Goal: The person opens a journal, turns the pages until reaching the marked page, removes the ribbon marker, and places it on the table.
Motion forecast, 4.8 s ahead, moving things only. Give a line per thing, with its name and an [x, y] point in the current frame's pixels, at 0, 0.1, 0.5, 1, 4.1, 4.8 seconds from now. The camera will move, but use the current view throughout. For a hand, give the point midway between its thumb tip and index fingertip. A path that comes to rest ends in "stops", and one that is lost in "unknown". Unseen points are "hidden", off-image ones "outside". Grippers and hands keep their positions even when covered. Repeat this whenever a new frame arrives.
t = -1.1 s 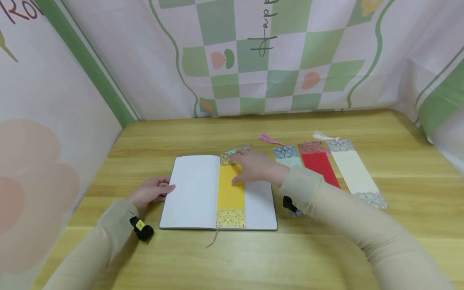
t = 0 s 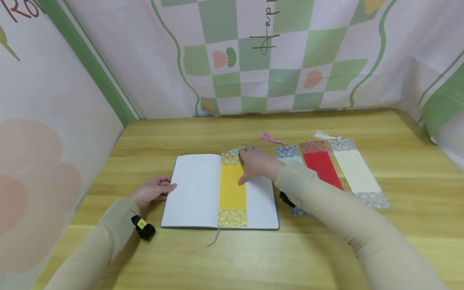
yellow bookmark with tassel: [233, 190] [233, 189] [234, 191] [243, 193] [388, 170] [388, 170]
left hand: [186, 184] [186, 184] [186, 184] [185, 185] [185, 186] [187, 169]
right hand: [248, 167] [247, 167] [244, 162] [250, 158] unknown

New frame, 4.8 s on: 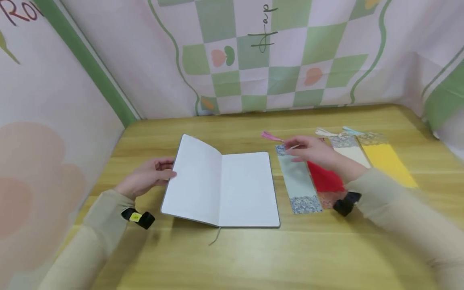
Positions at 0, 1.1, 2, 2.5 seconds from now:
green-covered journal: [220, 187] [236, 186] [248, 188] [249, 190]
left hand: [187, 169] [225, 157] [248, 194] [251, 200]
right hand: [294, 148] [233, 144] [275, 151] [279, 165]

